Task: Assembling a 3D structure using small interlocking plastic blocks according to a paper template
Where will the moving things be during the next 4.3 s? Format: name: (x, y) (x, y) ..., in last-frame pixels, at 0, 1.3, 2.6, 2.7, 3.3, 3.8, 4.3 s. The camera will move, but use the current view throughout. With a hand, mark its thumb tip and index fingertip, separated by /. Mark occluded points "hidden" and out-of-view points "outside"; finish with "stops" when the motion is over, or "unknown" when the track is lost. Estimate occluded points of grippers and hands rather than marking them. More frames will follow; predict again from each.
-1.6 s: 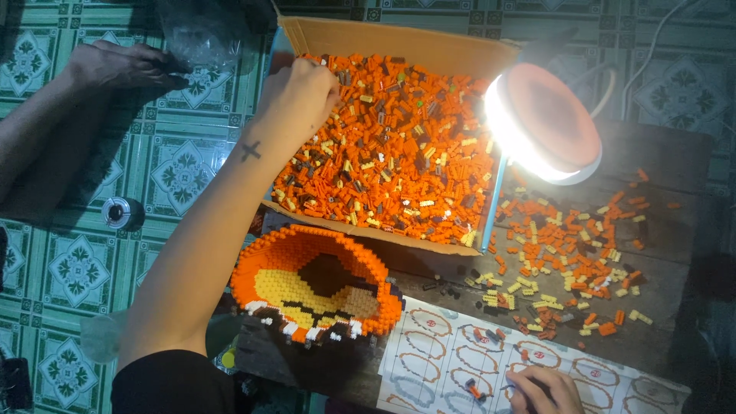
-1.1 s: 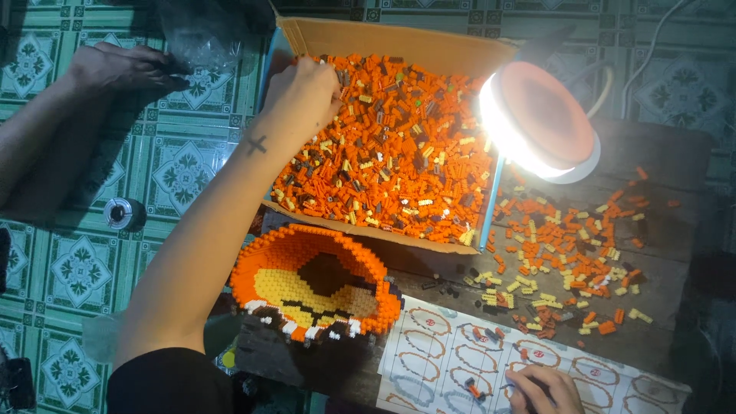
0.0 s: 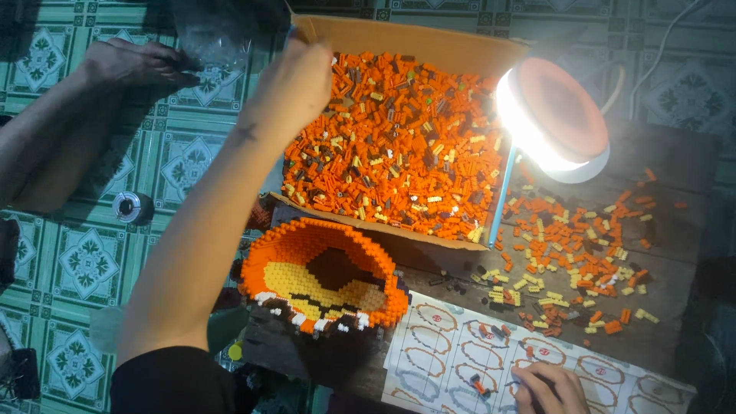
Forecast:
small orange and dark block assembly: (480, 386) (480, 386) hidden hidden hidden (454, 400) (462, 398)
left hand: (326, 70)/(323, 74) (442, 362)/(434, 382) (464, 387)/(472, 382) (454, 389)/(472, 383) (446, 376)/(451, 369) outside/(456, 407) (459, 406)/(460, 402)
right hand: (519, 383)/(512, 369) (522, 395)/(521, 386) (522, 376)/(520, 373) stops

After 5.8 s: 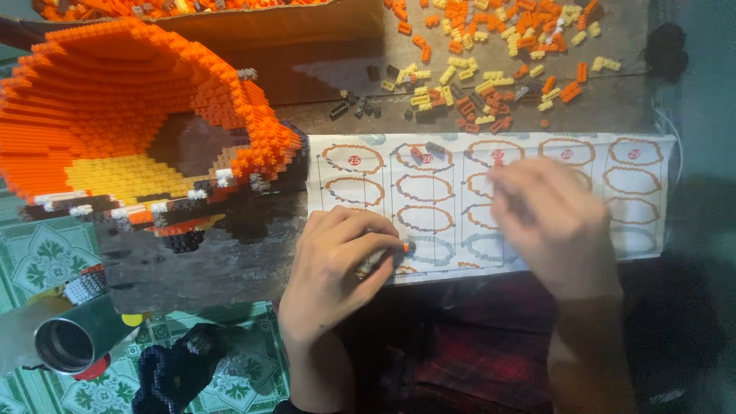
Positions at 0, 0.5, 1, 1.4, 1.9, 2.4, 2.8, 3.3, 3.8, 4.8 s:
tiny orange block: hidden (468, 215) (450, 226) (445, 236) (426, 241) (419, 241) hidden hidden hidden hidden
right hand: (504, 187)/(493, 178) (479, 233)/(474, 219) (455, 236)/(453, 229) (451, 243)/(450, 238) (430, 247)/(431, 246) (424, 244)/(424, 245) (425, 246)/(422, 247) (477, 219)/(471, 215) (504, 110)/(491, 105) (463, 248)/(462, 237)

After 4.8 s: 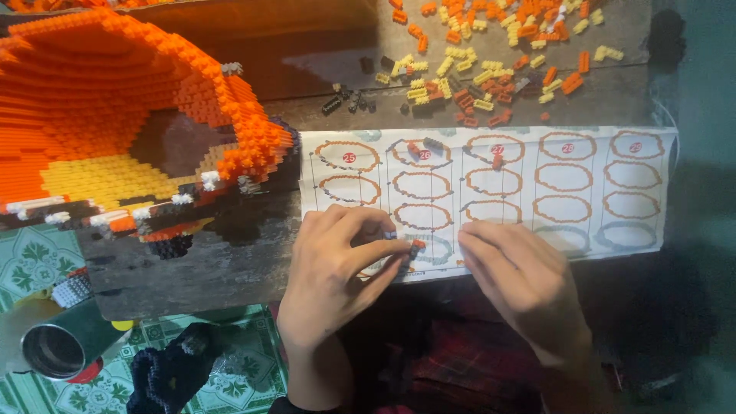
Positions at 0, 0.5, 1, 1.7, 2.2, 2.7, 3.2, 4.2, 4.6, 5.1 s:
small orange block: (414, 151) (414, 151) (414, 151) (414, 151) (420, 184) (426, 216) (432, 248) (424, 248) (424, 245) hidden
right hand: (463, 248)/(462, 237) (429, 250)/(432, 248) (428, 247)/(429, 247) (424, 253)/(422, 244) (407, 156)/(420, 149) (449, 232)/(451, 222) (434, 256)/(434, 252) (430, 257)/(425, 253) stops

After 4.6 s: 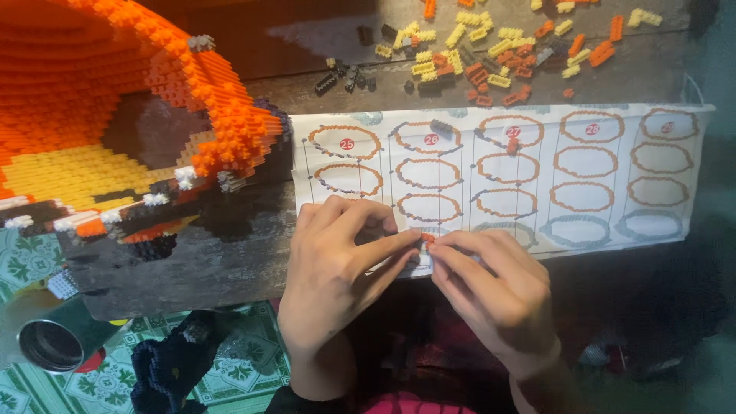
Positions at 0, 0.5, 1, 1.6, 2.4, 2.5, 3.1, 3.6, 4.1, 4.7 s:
left hand: (417, 249)/(420, 234) (415, 250)/(421, 239) (412, 253)/(418, 239) (405, 253)/(409, 245) (412, 256)/(415, 237) stops
right hand: (437, 251)/(437, 251) (435, 253)/(434, 250) (425, 253)/(429, 253) (483, 106)/(493, 94) (449, 256)/(450, 248) (443, 255)/(443, 254) (439, 251)/(437, 251) (437, 253)/(436, 254) stops

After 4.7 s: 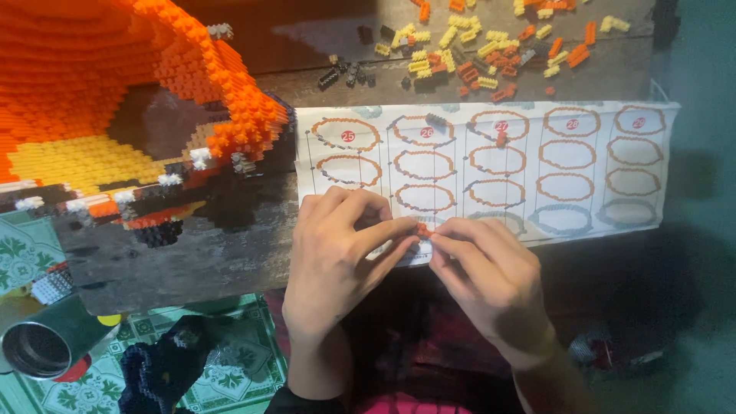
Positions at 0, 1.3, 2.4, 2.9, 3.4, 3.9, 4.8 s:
right hand: (436, 240)/(437, 241) (486, 211)/(486, 205) (468, 229)/(465, 224) (445, 235)/(441, 234) (440, 236)/(438, 232) (438, 243)/(437, 236) (434, 242)/(430, 235)

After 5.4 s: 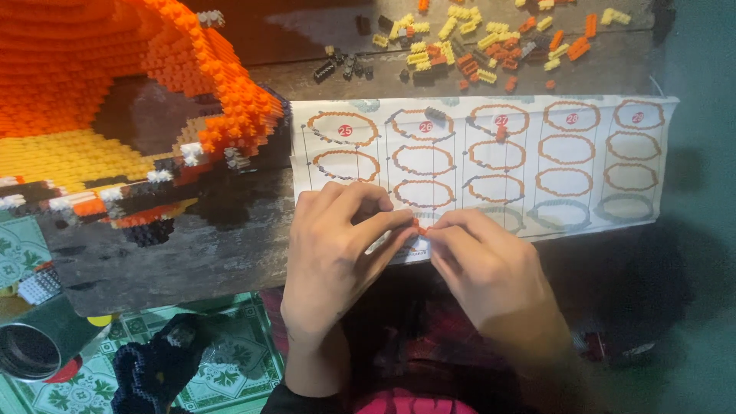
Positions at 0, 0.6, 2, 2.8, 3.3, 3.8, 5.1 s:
small orange and dark block assembly: (419, 228) (420, 226) (416, 227) (417, 228) (416, 229) (419, 231) (404, 227)
right hand: (432, 242)/(429, 236) (440, 236)/(431, 217) (436, 231)/(427, 229) (438, 232)/(430, 228) (435, 235)/(429, 232) (449, 174)/(449, 170) (465, 206)/(468, 205)

